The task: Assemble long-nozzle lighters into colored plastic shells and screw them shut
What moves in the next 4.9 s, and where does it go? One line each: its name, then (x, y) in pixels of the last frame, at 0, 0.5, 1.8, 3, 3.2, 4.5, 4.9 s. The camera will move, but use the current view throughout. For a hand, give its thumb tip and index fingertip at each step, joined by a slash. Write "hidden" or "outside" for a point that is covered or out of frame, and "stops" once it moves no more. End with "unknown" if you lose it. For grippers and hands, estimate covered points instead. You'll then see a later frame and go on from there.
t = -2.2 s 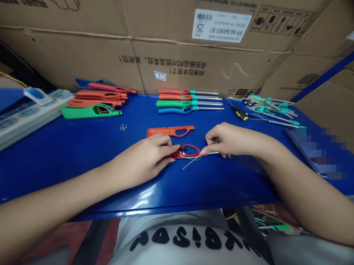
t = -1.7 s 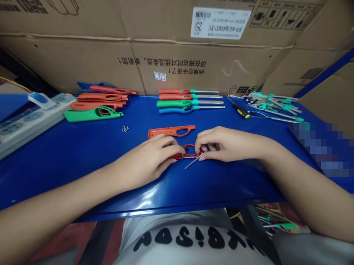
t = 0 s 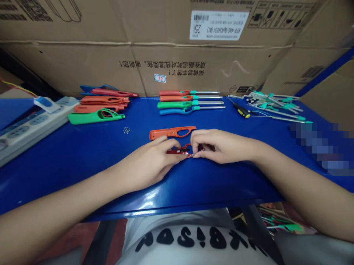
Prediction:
right hand: (197, 156)/(197, 157) (196, 153)/(197, 151) (196, 153)/(202, 153) (196, 153)/(202, 153) (197, 152)/(201, 152) (203, 150)/(204, 155) (203, 151)/(207, 156)

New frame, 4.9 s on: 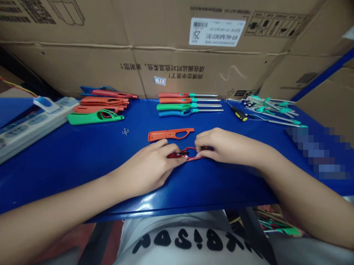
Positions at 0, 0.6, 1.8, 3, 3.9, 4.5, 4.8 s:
red lighter shell with wires and metal nozzle: (185, 155) (187, 154) (190, 153) (188, 152) (180, 153) (178, 154) (176, 154)
teal plastic trigger: hidden hidden hidden (202, 136) (187, 150) (184, 151) (182, 151)
left hand: (176, 163)/(189, 161) (177, 160)/(184, 156) (169, 164)/(197, 165) (182, 154)/(184, 157) (181, 160)/(179, 158) (181, 162)/(180, 152) (180, 161)/(179, 152)

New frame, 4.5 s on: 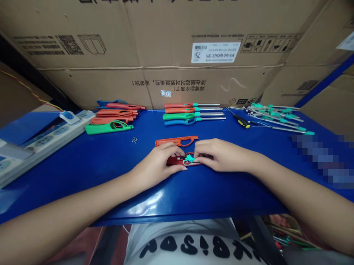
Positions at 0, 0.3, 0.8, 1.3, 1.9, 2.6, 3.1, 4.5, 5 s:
red lighter shell with wires and metal nozzle: (183, 160) (182, 161) (181, 161) (181, 161) (184, 162) (183, 163) (183, 162) (197, 159) (191, 160)
teal plastic trigger: (189, 158) (187, 158) (186, 159) (186, 160) (188, 160) (188, 160) (188, 159) (199, 159) (193, 158)
left hand: (186, 168)/(185, 158) (186, 167)/(185, 159) (185, 169)/(184, 158) (185, 168)/(188, 155) (182, 167)/(188, 161) (177, 166)/(180, 165) (175, 165)/(178, 165) (171, 165)/(198, 158) (183, 164)/(195, 150)
right hand: (197, 160)/(200, 164) (196, 162)/(199, 165) (196, 161)/(197, 166) (198, 163)/(197, 166) (195, 162)/(198, 165) (195, 161)/(198, 166) (191, 162)/(198, 160) (258, 114)/(255, 109) (236, 102)/(239, 103)

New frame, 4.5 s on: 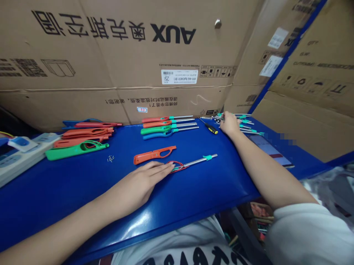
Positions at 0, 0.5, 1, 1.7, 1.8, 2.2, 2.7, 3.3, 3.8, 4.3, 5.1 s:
red lighter shell with wires and metal nozzle: (174, 168) (168, 170) (158, 170) stops
teal plastic trigger: (175, 167) (170, 168) (166, 166) stops
small clear gas tank with white valve: hidden (210, 113) (164, 164) (160, 156) (154, 153) (155, 155) (156, 159) (159, 161) (161, 162) stops
left hand: (151, 178)/(176, 167) (163, 176)/(172, 160) (166, 169)/(170, 159) (160, 161)/(163, 162) (157, 156)/(158, 162) (156, 156)/(156, 164) (157, 157)/(157, 164) (160, 160)/(164, 164) (164, 162)/(167, 164) stops
right hand: (223, 122)/(220, 118) (203, 115)/(205, 115) (162, 165)/(162, 166) (168, 154)/(165, 154) (169, 158)/(168, 158) (168, 166)/(173, 165) (167, 164)/(168, 165) (168, 161)/(168, 161) (166, 159)/(171, 161) (166, 159)/(170, 161) (165, 155)/(171, 159)

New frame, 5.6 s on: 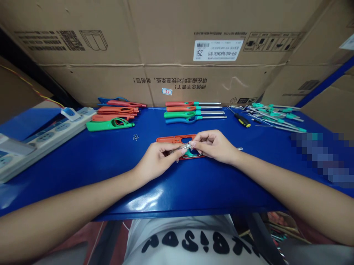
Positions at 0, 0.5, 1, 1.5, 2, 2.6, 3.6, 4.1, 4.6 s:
small clear gas tank with white valve: (185, 147) (185, 148) (179, 148) (178, 153) stops
left hand: (187, 151)/(189, 153) (187, 152)/(189, 153) (182, 150)/(181, 148) (180, 156)/(181, 155) (181, 156)/(182, 156) (178, 156)/(182, 156) (178, 156)/(178, 158) (178, 156)/(181, 157) (179, 157)/(179, 154)
right hand: (188, 143)/(194, 148) (187, 147)/(194, 149) (192, 132)/(193, 143) (194, 131)/(194, 140) (191, 151)/(186, 152) (193, 156)/(184, 157) (195, 160)/(185, 158) (196, 151)/(186, 147) (198, 152)/(196, 153)

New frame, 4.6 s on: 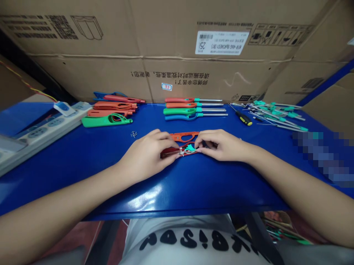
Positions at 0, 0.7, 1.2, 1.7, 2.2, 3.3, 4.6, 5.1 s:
left hand: (179, 155)/(179, 152) (182, 157)/(194, 154) (181, 157)/(193, 155) (181, 156)/(192, 155) (182, 156)/(193, 152) (180, 156)/(194, 155) stops

